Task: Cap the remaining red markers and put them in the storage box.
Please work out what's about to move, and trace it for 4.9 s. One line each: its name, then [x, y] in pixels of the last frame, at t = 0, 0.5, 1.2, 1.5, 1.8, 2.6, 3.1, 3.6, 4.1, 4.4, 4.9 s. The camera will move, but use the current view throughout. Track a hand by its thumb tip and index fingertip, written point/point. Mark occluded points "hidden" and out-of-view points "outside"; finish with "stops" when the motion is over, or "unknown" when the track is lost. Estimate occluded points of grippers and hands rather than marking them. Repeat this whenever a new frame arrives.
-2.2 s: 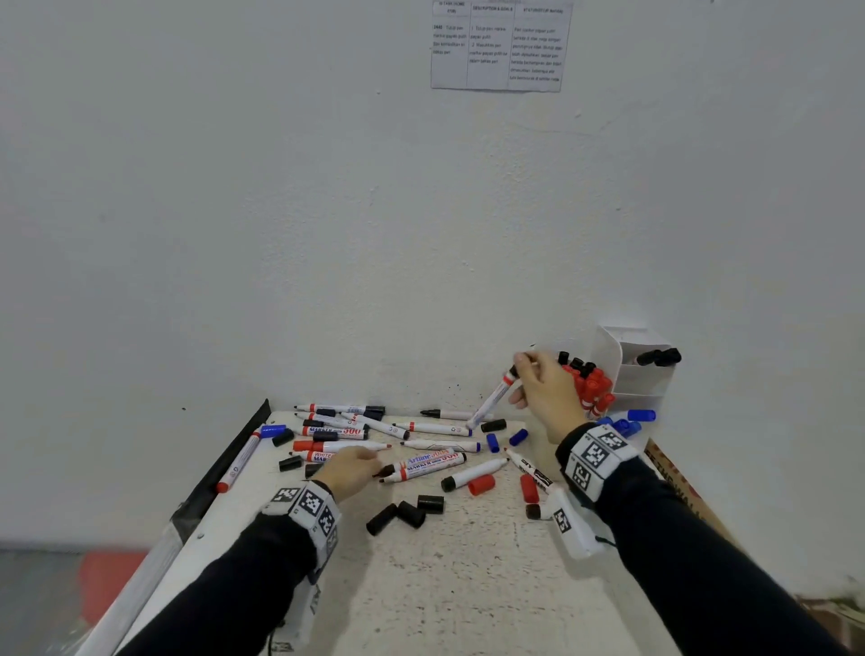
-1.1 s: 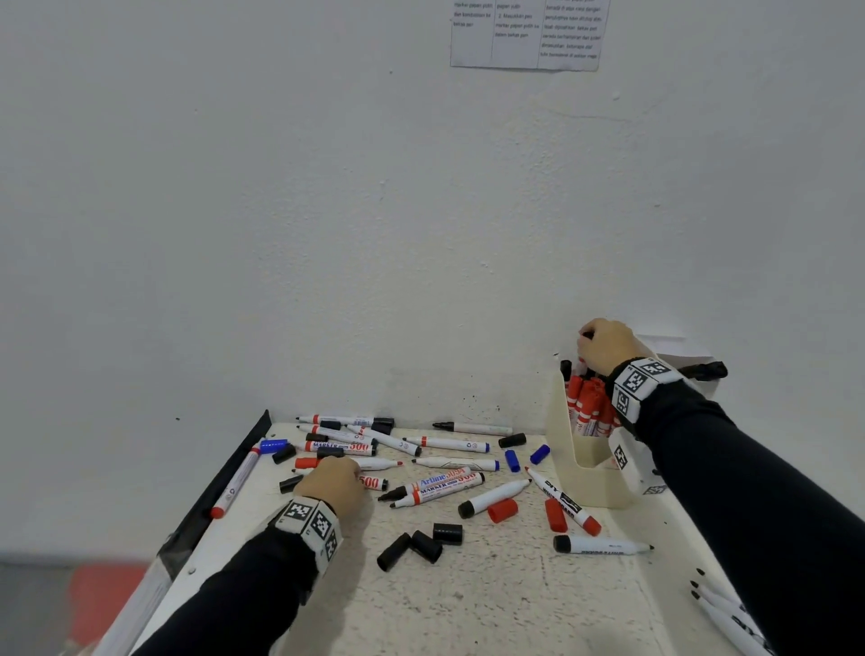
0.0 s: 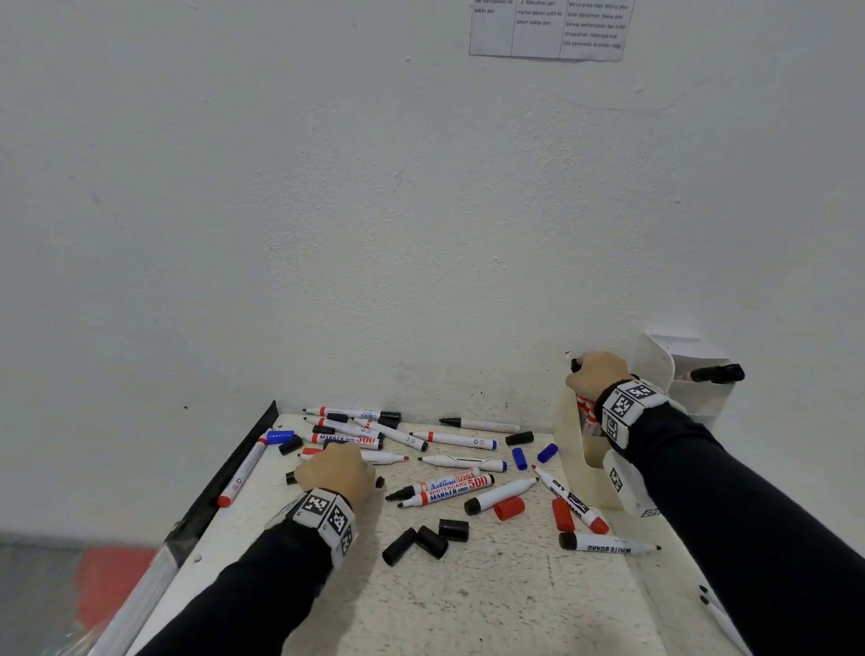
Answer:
black Artline marker with red band: [374, 482] [325, 410] [257, 468] [263, 466] [259, 464] [300, 456] [317, 469] [327, 462] [323, 448] [417, 388] [597, 349]
black marker cap: [292, 477] [292, 477] [292, 477] [292, 477] [303, 462] [332, 421] [342, 443] [340, 443] [343, 420] [449, 360] [626, 317]
left hand: [366, 459]/[351, 465] [325, 437]/[319, 420] [248, 485]/[243, 495] [256, 483]/[256, 490] [256, 481]/[253, 484] [278, 465]/[284, 450] [323, 480]/[317, 460] [318, 461]/[333, 483] [296, 460]/[310, 480] [277, 496]/[254, 484] [247, 519]/[231, 513]
right hand: [577, 376]/[579, 375] [575, 390]/[580, 371] [497, 382]/[499, 368] [335, 446]/[323, 447] [289, 490]/[283, 484] [336, 425]/[324, 418] [338, 419]/[362, 444] [334, 418]/[350, 445] [336, 396]/[355, 426] [448, 344]/[451, 370] [620, 316]/[619, 313]

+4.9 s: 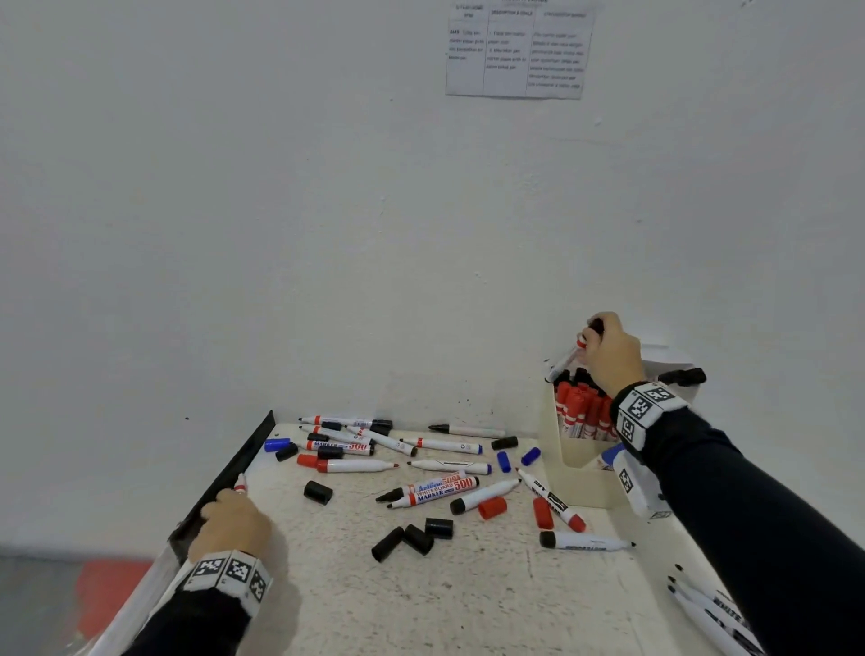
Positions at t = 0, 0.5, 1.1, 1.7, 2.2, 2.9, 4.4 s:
red Artline marker: [241, 484] [290, 468] [352, 470] [362, 470] [344, 461] [276, 458] [308, 461]
black marker cap: [596, 326] [575, 331] [572, 357] hidden hidden hidden hidden
red marker cap: [308, 461] [308, 461] [308, 461] [308, 461] [308, 461] [308, 461] [357, 418]
left hand: [246, 519]/[230, 515] [290, 478]/[290, 490] [353, 465]/[359, 471] [362, 467]/[364, 468] [350, 465]/[354, 475] [283, 467]/[283, 469] [298, 467]/[306, 456]
right hand: [590, 326]/[589, 323] [573, 333]/[576, 322] [569, 367]/[577, 355] [554, 375]/[559, 370] [537, 383]/[553, 366] [318, 444]/[310, 449] [367, 414]/[352, 412]

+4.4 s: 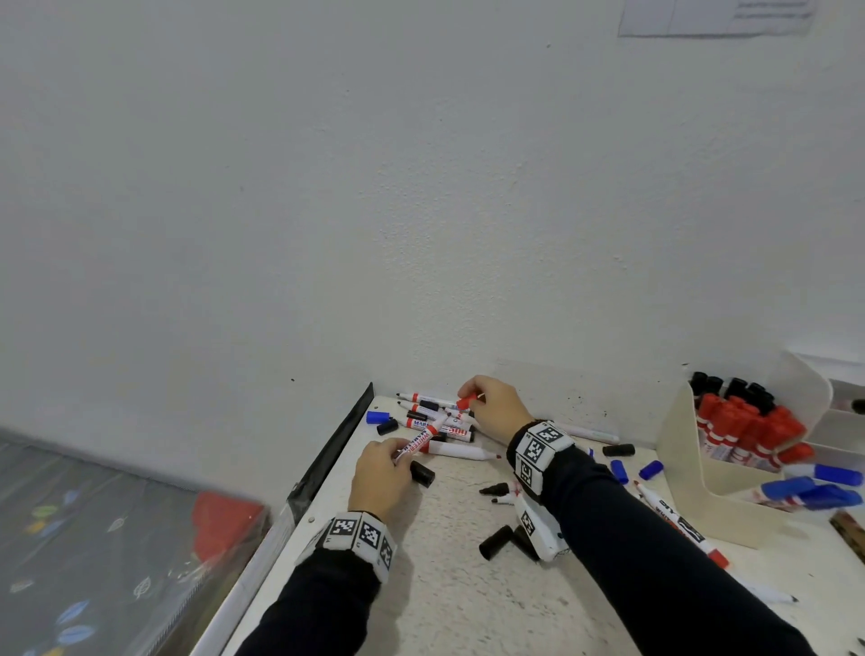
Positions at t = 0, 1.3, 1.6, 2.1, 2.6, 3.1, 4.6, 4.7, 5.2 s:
red Artline marker: [418, 442] [563, 471] [598, 490] [629, 448] [748, 384] [734, 399] [715, 410] stops
black Artline 500 marker: [567, 498] [567, 498] [567, 498] [567, 498] [567, 498] [561, 492] [551, 435] [546, 419] [503, 462]
red marker cap: [464, 403] [579, 460] [611, 470] [648, 417] [780, 344] [747, 367] [722, 387] [722, 385] [730, 364]
left hand: [405, 445]/[411, 435] [556, 472]/[547, 490] [587, 481]/[602, 519] [616, 450]/[618, 473] [523, 490]/[512, 484] [509, 473]/[496, 461] [506, 397]/[508, 402] [498, 380]/[501, 386] [467, 380]/[471, 380]
right hand: [476, 400]/[459, 396] [583, 433]/[591, 466] [613, 435]/[627, 474] [649, 388]/[641, 411] [774, 346]/[759, 343] [755, 360]/[754, 353] [718, 391]/[727, 384] [722, 389]/[727, 384] [742, 367]/[733, 359]

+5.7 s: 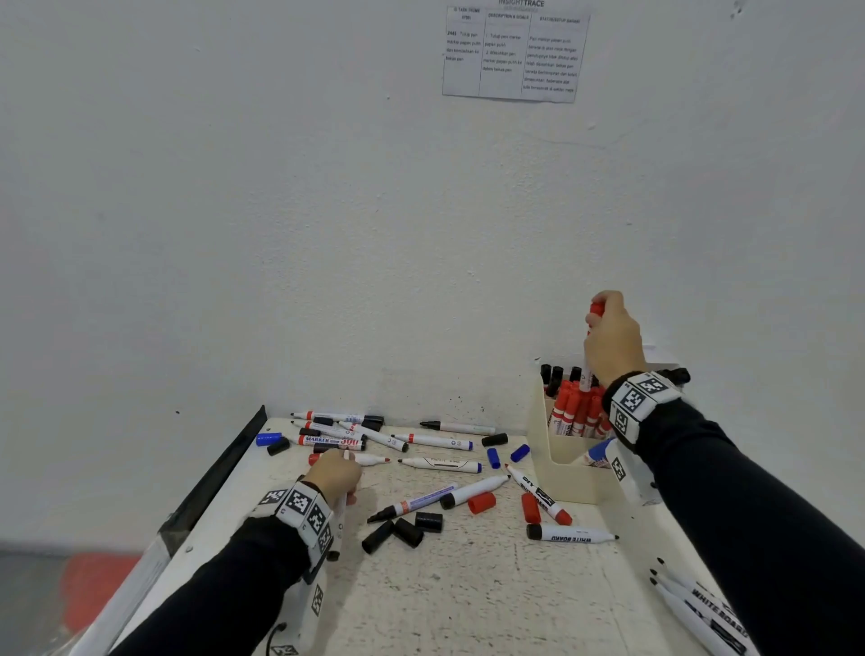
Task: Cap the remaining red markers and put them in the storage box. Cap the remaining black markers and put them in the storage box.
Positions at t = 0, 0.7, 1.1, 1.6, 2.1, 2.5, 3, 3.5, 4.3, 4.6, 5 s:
red Artline marker: [589, 354] [570, 362] [562, 402] hidden hidden hidden hidden hidden hidden hidden hidden
black Artline 500 marker: [342, 503] [339, 477] [338, 503] [353, 493] [360, 494] [346, 494] [355, 486] [338, 493] [240, 459] [230, 459] [228, 453]
red marker cap: [597, 308] [589, 326] [566, 374] hidden hidden hidden hidden hidden hidden hidden hidden
left hand: [349, 472]/[348, 457] [343, 470]/[334, 452] [348, 467]/[344, 452] [352, 464]/[352, 459] [357, 462]/[350, 455] [343, 450]/[340, 447] [353, 454]/[346, 447] [338, 458]/[334, 451] [249, 463]/[247, 459] [245, 460]/[243, 459] [240, 456]/[245, 454]
right hand: [603, 319]/[595, 300] [592, 325]/[585, 317] [566, 372]/[568, 370] [563, 386]/[562, 388] [557, 401]/[556, 388] [554, 396]/[556, 382] [549, 400]/[553, 386] [533, 402]/[540, 379] [289, 443]/[280, 438] [279, 456]/[271, 446] [275, 469]/[274, 467]

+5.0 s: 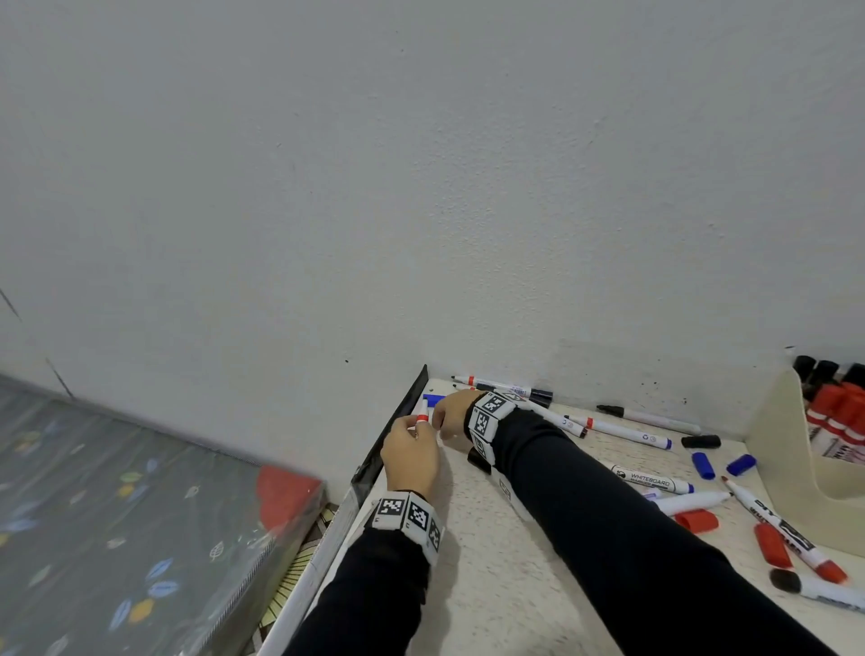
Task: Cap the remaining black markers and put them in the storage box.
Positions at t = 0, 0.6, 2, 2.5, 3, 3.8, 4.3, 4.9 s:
black Artline 500 marker: [422, 421] [437, 420] [506, 432] [590, 436] [637, 458] outside [846, 341] [827, 364]
slim black marker with purple label: [647, 523] [647, 523] [647, 523] [647, 523] [647, 523] [647, 523] [651, 510] [626, 443]
black marker cap: [453, 400] [477, 382] [534, 412] [601, 422] [652, 425] outside outside [836, 341]
left hand: [418, 419]/[419, 416] [440, 422]/[437, 412] [510, 444]/[512, 424] [592, 425]/[596, 456] [640, 431]/[660, 473] [572, 497]/[568, 494] [570, 500]/[561, 493] [545, 407]/[549, 412]
right hand: [445, 435]/[442, 431] [481, 383]/[468, 377] [529, 380]/[556, 416] [604, 395]/[622, 429] [644, 390]/[671, 434] outside outside [845, 343]/[838, 333]

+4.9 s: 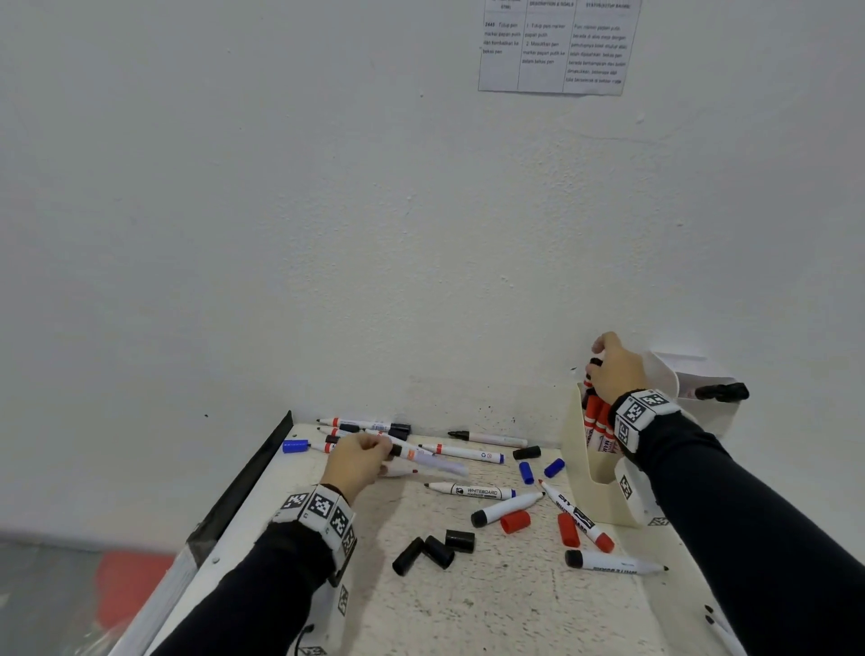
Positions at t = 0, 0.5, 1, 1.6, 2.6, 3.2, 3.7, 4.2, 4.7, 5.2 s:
slim black marker with purple label: [426, 459] [378, 460] [350, 495] [379, 481] [391, 479] [392, 482] [404, 481] [419, 498] [451, 551] [479, 562]
black marker cap: [595, 363] [586, 380] hidden hidden hidden hidden hidden hidden hidden hidden
long black marker cap: [527, 452] [527, 452] [527, 452] [527, 452] [514, 452] [513, 441] [480, 411] [463, 446] [469, 497] [482, 507]
left hand: [386, 438]/[392, 443] [369, 404]/[380, 406] [365, 476]/[370, 466] [382, 485]/[382, 467] [393, 476]/[396, 470] [396, 478]/[397, 473] [404, 480]/[402, 462] [411, 483]/[419, 469] [446, 512]/[450, 504] [460, 511]/[466, 511]
right hand: [598, 363]/[595, 357] [595, 379]/[588, 376] [589, 387]/[588, 391] [530, 380]/[526, 379] [519, 454]/[526, 452] [511, 441]/[522, 434] [475, 409]/[476, 397] [474, 449]/[462, 438] [470, 460]/[496, 506] [488, 464]/[507, 511]

